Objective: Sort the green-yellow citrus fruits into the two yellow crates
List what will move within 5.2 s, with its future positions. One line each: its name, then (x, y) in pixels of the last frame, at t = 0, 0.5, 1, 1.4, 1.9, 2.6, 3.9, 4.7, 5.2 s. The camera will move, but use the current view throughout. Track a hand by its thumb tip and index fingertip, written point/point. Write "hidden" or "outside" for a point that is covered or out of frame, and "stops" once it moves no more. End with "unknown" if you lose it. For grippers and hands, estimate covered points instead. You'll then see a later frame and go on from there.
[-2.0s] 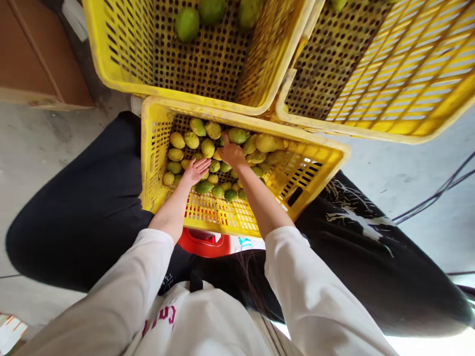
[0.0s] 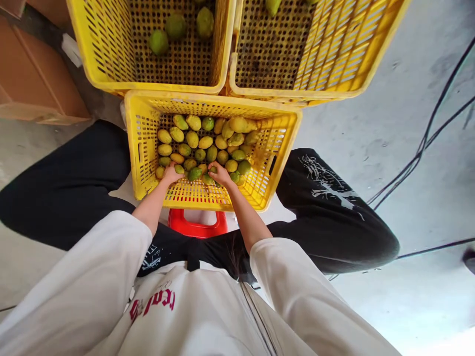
bumpy yellow-green citrus fruit: hidden hidden hidden hidden hidden (191, 169) (187, 214) (184, 196) (189, 205)
green citrus fruit: hidden (216, 171) (216, 171) (216, 171) (217, 172) (213, 187) (225, 282) (219, 234) (218, 244)
left hand: (184, 175)/(177, 165) (184, 177)/(188, 163) (184, 177)/(191, 161) (191, 169)/(198, 161) (188, 174)/(193, 162) (193, 178)/(191, 158) (178, 218)/(186, 194) (170, 189)/(187, 184) (190, 200)/(189, 189)
right hand: (209, 173)/(208, 169) (213, 169)/(217, 168) (211, 170)/(215, 167) (210, 170)/(214, 168) (215, 168)/(211, 165) (207, 174)/(209, 163) (226, 243)/(232, 196) (231, 193)/(215, 186) (225, 199)/(218, 193)

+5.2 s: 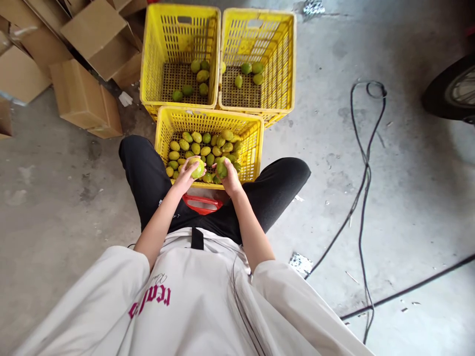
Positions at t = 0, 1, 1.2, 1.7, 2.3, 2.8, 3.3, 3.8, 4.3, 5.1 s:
left hand: (199, 159)/(198, 158) (195, 155)/(197, 158) (193, 156)/(198, 160) (186, 158)/(194, 157) (189, 156)/(191, 159) (187, 158)/(196, 157) (190, 159)/(194, 161) (189, 161)/(199, 159) (200, 163)/(199, 164) (202, 161)/(202, 165)
right hand: (224, 158)/(219, 163) (225, 155)/(223, 162) (227, 152)/(219, 162) (221, 157)/(221, 162) (228, 154)/(223, 162) (223, 158)/(221, 162) (226, 157)/(220, 163) (222, 158)/(217, 164) (212, 163)/(214, 168) (217, 159)/(218, 165)

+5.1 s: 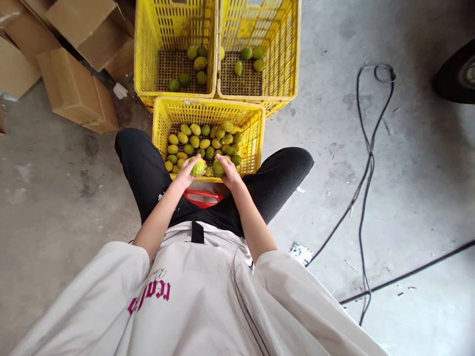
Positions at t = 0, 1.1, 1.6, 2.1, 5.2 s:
left hand: (201, 154)/(200, 158) (196, 154)/(195, 157) (190, 148)/(199, 150) (195, 152)/(198, 154) (191, 149)/(194, 156)
right hand: (216, 151)/(217, 158) (215, 152)/(218, 157) (228, 147)/(220, 156) (218, 150)/(216, 157) (217, 153)/(220, 153)

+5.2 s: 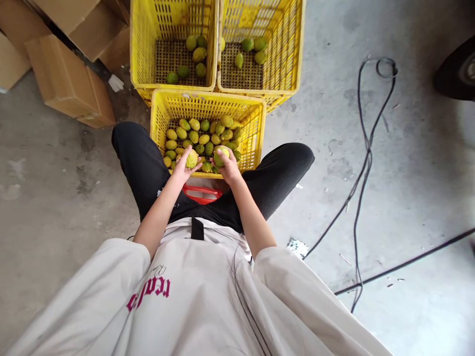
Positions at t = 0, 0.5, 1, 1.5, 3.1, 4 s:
left hand: (191, 144)/(193, 151) (183, 150)/(190, 153) (196, 149)/(192, 153) stops
right hand: (217, 148)/(220, 148) (229, 144)/(226, 151) (220, 148)/(224, 152) (228, 145)/(225, 153) (221, 147)/(220, 152) (217, 148)/(216, 150)

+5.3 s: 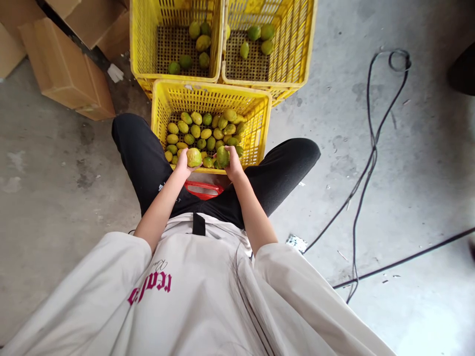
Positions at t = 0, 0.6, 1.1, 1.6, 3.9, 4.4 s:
left hand: (186, 146)/(191, 149) (196, 144)/(195, 149) (202, 144)/(199, 148) (198, 141)/(201, 147) (203, 146)/(196, 150) (198, 142)/(200, 149)

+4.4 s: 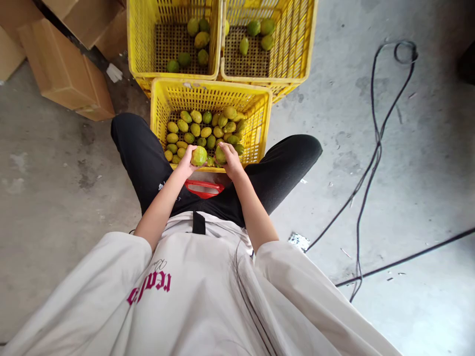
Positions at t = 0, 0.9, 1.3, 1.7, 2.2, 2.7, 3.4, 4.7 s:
right hand: (219, 141)/(219, 145) (219, 140)/(219, 146) (224, 136)/(221, 146) (225, 135)/(221, 144) (230, 136)/(225, 145) (226, 136)/(225, 145) (230, 133)/(221, 144) unknown

